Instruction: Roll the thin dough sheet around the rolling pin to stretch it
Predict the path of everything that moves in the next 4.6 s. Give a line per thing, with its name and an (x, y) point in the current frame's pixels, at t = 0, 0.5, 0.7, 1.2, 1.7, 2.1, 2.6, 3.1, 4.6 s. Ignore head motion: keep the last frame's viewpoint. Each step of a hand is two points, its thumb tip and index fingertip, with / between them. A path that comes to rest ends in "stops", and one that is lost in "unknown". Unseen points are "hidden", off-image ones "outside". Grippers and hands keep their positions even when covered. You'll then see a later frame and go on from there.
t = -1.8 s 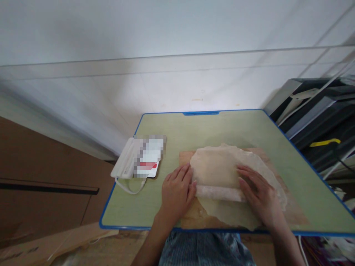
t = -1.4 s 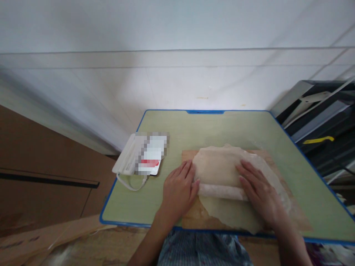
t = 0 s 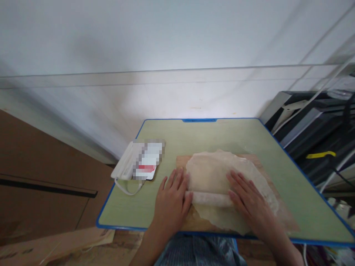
left hand: (187, 191)/(189, 175) (188, 185)/(189, 171) (187, 193)/(190, 177) (188, 192)/(190, 176) (190, 180)/(190, 168) (187, 187)/(189, 173) (187, 193)/(188, 178) (190, 183)/(190, 170) (188, 182)/(189, 172)
right hand: (231, 194)/(225, 177) (228, 188)/(224, 172) (231, 198)/(227, 179) (231, 196)/(226, 178) (228, 184)/(225, 171) (230, 190)/(225, 178) (232, 210)/(224, 191) (230, 203)/(225, 186) (228, 203)/(223, 189)

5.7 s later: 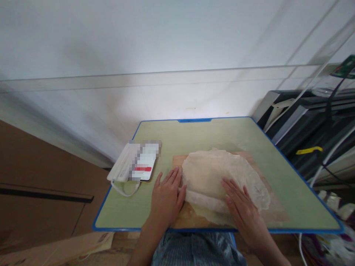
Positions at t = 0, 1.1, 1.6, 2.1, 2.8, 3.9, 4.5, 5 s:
floured wooden rolling pin: (205, 201) (207, 201) (207, 195) (208, 197) (208, 197) (206, 194) (206, 196) (203, 197)
left hand: (183, 184)/(184, 172) (181, 186)/(183, 173) (184, 178)/(184, 168) (183, 181)/(184, 170) (183, 183)/(184, 171) (183, 177)/(184, 167) (182, 182)/(183, 171) (178, 191)/(183, 181)
right hand: (228, 200)/(220, 183) (231, 200)/(220, 183) (229, 188)/(218, 177) (230, 192)/(219, 179) (229, 191)/(219, 179) (227, 186)/(218, 173) (228, 189)/(219, 178) (227, 188)/(221, 180)

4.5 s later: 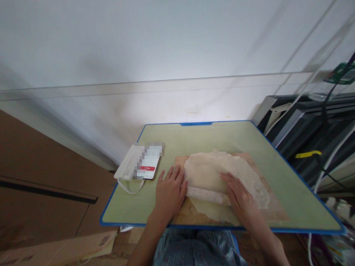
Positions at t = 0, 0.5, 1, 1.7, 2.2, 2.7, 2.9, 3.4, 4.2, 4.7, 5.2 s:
floured wooden rolling pin: (206, 195) (204, 195) (206, 198) (211, 183) (215, 196) (218, 200) (217, 198) (219, 203) (218, 201) (219, 204) (215, 196)
left hand: (184, 180)/(185, 171) (180, 189)/(185, 180) (179, 204)/(187, 195) (197, 194)/(196, 179) (203, 207)/(199, 181) (202, 210)/(203, 185) (201, 210)/(202, 184) (204, 212)/(204, 187) (207, 210)/(205, 183) (207, 216)/(207, 187) (206, 208)/(203, 178)
right hand: (228, 188)/(219, 178) (226, 187)/(221, 179) (231, 187)/(225, 188) (221, 161)/(219, 150) (235, 182)/(230, 168) (238, 188)/(233, 175) (238, 187)/(233, 173) (241, 197)/(237, 182) (241, 196)/(235, 181) (242, 200)/(236, 184) (237, 185)/(231, 174)

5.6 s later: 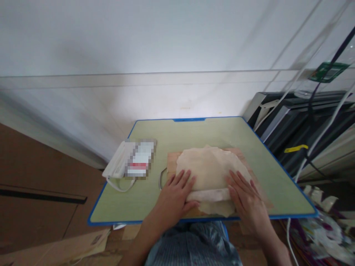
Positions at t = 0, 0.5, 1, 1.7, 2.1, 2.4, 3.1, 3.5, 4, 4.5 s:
floured wooden rolling pin: (209, 195) (211, 203) (211, 208) (204, 191) (199, 185) (195, 177) (192, 176) (196, 181) (196, 179) (189, 176)
left hand: (197, 205)/(196, 179) (196, 214)/(197, 188) (193, 221)/(194, 197) (188, 206)/(190, 189) (192, 198)/(192, 176) (188, 193)/(187, 173) (185, 191)/(186, 171) (188, 194)/(190, 175) (187, 193)/(191, 175) (184, 190)/(185, 171)
right hand: (231, 191)/(225, 178) (235, 202)/(228, 185) (236, 211)/(232, 199) (224, 190)/(216, 179) (204, 168)/(197, 159) (189, 157)/(185, 147) (186, 154)/(184, 145) (196, 159)/(193, 148) (193, 156)/(191, 147) (180, 150)/(180, 142)

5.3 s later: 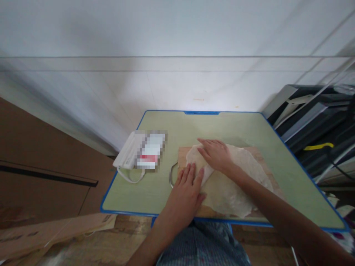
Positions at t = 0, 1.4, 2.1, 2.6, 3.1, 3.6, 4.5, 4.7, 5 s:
floured wooden rolling pin: (205, 174) (205, 173) (206, 173) (191, 165) (192, 170) (190, 168) (191, 171) (196, 176) (188, 169)
left hand: (200, 194)/(203, 171) (202, 193)/(202, 168) (199, 188)/(203, 171) (186, 171)/(183, 158) (183, 174)/(182, 160) (181, 178)/(179, 163) (182, 185)/(182, 169) (187, 190)/(187, 174) (183, 183)/(179, 168)
right hand: (199, 147)/(198, 140) (201, 147)/(198, 141) (203, 150)/(199, 145) (190, 143)/(191, 140) (196, 153)/(193, 148) (190, 148)/(185, 138) (194, 148)/(188, 138) (200, 156)/(191, 144) (185, 142)/(177, 133)

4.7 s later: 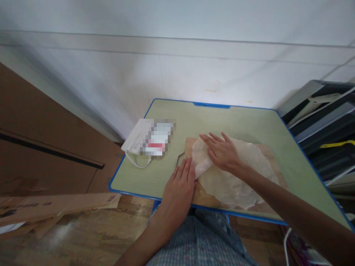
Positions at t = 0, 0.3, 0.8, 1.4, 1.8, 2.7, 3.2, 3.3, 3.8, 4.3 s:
floured wooden rolling pin: (201, 167) (193, 160) (198, 163) (204, 162) (189, 157) (193, 158) (199, 155) (200, 155) (230, 140) (224, 146)
left hand: (192, 179)/(193, 163) (188, 172)/(185, 158) (194, 179)/(194, 161) (200, 185)/(204, 165) (185, 177)/(186, 158) (191, 178)/(190, 159) (185, 171)/(184, 163) (184, 168)/(183, 162) (214, 145)/(206, 144) (207, 143)/(202, 146)
right hand: (207, 147)/(199, 135) (192, 132)/(185, 123) (198, 139)/(190, 129) (202, 142)/(193, 133) (177, 130)/(169, 121) (181, 133)/(179, 125) (214, 148)/(212, 144) (218, 150)/(217, 146) (254, 128)/(249, 133) (249, 139)/(240, 139)

